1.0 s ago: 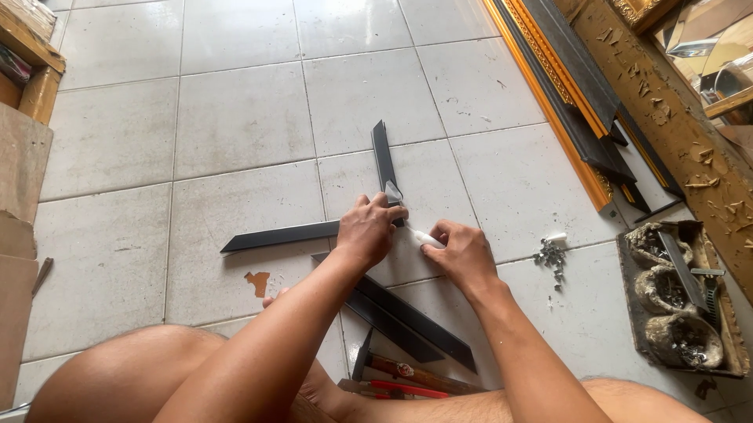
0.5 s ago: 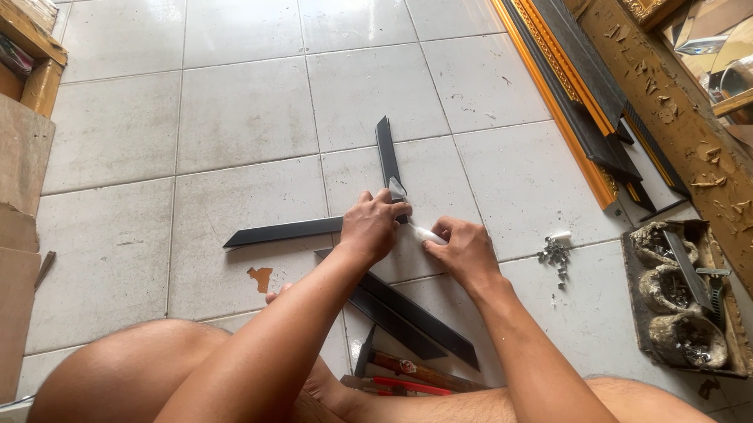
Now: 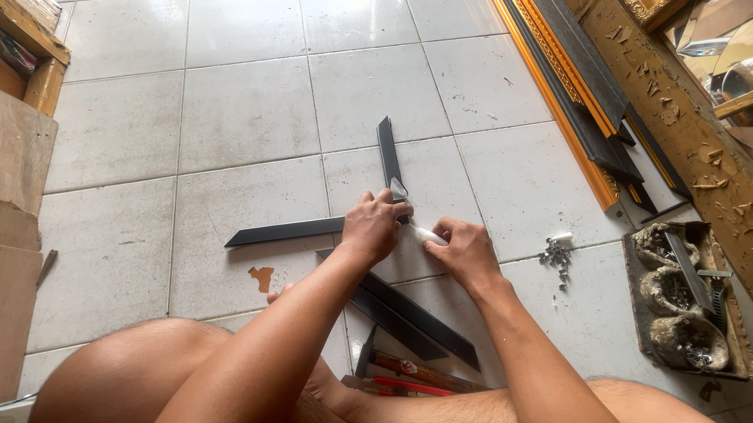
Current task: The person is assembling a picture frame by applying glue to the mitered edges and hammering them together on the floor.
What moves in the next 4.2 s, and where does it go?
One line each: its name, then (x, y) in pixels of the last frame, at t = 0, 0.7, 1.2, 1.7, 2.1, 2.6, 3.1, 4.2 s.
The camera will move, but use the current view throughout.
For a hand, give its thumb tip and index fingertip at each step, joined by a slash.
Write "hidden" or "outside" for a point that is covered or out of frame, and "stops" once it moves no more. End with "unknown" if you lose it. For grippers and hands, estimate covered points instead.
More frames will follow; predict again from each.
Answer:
white glue bottle: (429, 236) (429, 236) (430, 236) (478, 215) (504, 220) stops
L-shaped black frame section: (391, 210) (390, 210) (390, 210) (391, 211) (403, 217) (404, 217) (405, 216) (398, 216)
left hand: (396, 223)/(409, 212) (395, 222)/(409, 213) (395, 223)/(408, 214) (394, 223)/(409, 216) (402, 234)/(417, 229) (406, 236)/(419, 231) (403, 234)/(417, 229) (397, 230)/(414, 227)
right hand: (427, 242)/(432, 238) (426, 241)/(432, 237) (425, 241)/(432, 237) (470, 225)/(481, 212) (498, 230)/(526, 210) (416, 236)/(430, 228) (445, 232)/(435, 222) (431, 236)/(428, 234)

